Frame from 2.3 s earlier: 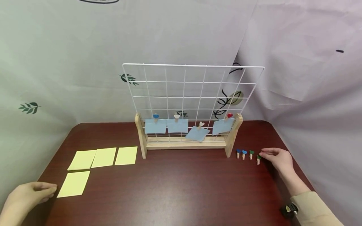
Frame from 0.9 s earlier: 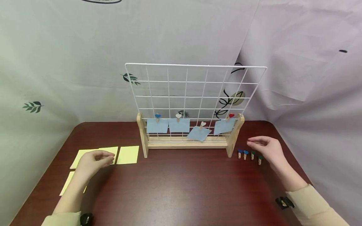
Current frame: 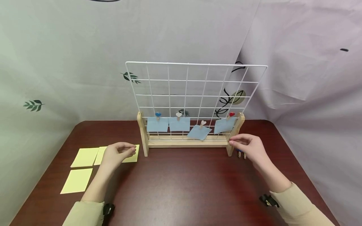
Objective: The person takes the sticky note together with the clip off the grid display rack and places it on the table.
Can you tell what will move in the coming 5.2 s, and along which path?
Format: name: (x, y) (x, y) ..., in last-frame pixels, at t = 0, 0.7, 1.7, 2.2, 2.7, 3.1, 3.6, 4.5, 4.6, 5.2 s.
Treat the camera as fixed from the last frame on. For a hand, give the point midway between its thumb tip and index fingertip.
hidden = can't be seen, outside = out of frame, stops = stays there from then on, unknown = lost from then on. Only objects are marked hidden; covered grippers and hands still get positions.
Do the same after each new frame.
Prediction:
left hand: (130, 150) (141, 142) (152, 136) (152, 134) (153, 133) (153, 134) (149, 135) stops
right hand: (229, 142) (214, 143) (185, 138) (172, 130) (164, 121) (159, 116) (158, 115) (154, 115) stops

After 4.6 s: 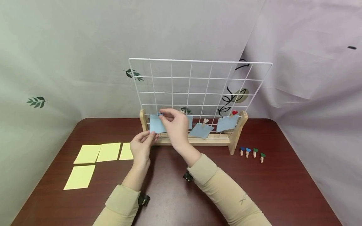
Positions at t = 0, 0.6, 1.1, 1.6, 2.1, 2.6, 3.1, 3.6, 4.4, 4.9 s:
light blue sticky note: (159, 124) (159, 124) (159, 125) (159, 125) (159, 126) (158, 133) (155, 141) (145, 147) (127, 160) (119, 167)
wooden clip with blue heart: (160, 115) (160, 115) (160, 114) (161, 113) (163, 115) (171, 119) (177, 124) (189, 130) (212, 135) (222, 141)
left hand: (150, 132) (151, 133) (150, 133) (150, 133) (148, 135) (145, 143) (141, 151) (130, 157) (110, 170) (103, 177)
right hand: (156, 113) (156, 114) (156, 114) (157, 111) (161, 112) (169, 117) (176, 122) (188, 129) (211, 135) (221, 140)

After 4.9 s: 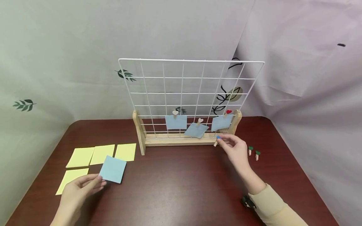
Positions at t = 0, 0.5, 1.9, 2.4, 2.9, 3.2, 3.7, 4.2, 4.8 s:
light blue sticky note: (113, 169) (108, 174) (101, 177) stops
wooden clip with blue heart: (217, 140) (225, 145) (238, 156) stops
left hand: (96, 180) (89, 185) (83, 190) (81, 191) (78, 191) (79, 190) (92, 180) (112, 169) (136, 157)
right hand: (216, 139) (224, 144) (238, 157) (239, 157) (239, 158) (240, 156) (238, 152) (228, 145) (210, 143)

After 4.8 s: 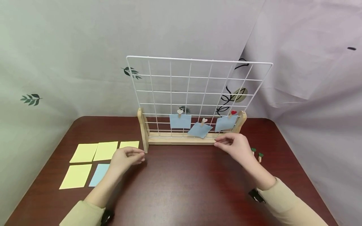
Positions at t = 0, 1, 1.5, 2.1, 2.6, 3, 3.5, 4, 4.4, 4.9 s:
left hand: (139, 155) (164, 138) (168, 132) (168, 129) stops
right hand: (214, 143) (193, 132) (185, 124) (180, 113) (178, 111) (178, 110) (177, 109) (175, 111) stops

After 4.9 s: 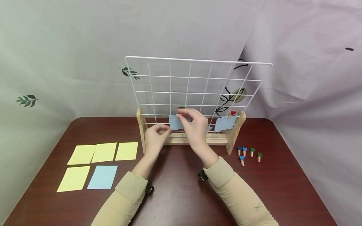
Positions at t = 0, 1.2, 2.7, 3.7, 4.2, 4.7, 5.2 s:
light blue sticky note: (177, 122) (177, 127) (146, 155) (138, 168) (136, 170) (134, 171) (134, 172)
wooden clip with white heart: (178, 115) (185, 118) (218, 140) (244, 153) (248, 158) (250, 162) (249, 163)
left hand: (168, 129) (164, 136) (129, 166) (120, 179) (118, 181) (114, 182) (114, 182)
right hand: (174, 112) (183, 114) (218, 138) (244, 150) (249, 155) (250, 161) (249, 162)

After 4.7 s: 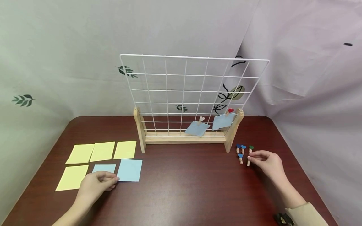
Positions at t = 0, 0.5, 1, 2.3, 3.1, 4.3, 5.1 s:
left hand: (112, 181) (112, 181) (114, 180) (135, 168) (152, 159) (175, 141) (181, 134)
right hand: (249, 159) (248, 161) (247, 161) (241, 146) (227, 141) (210, 127) (204, 122)

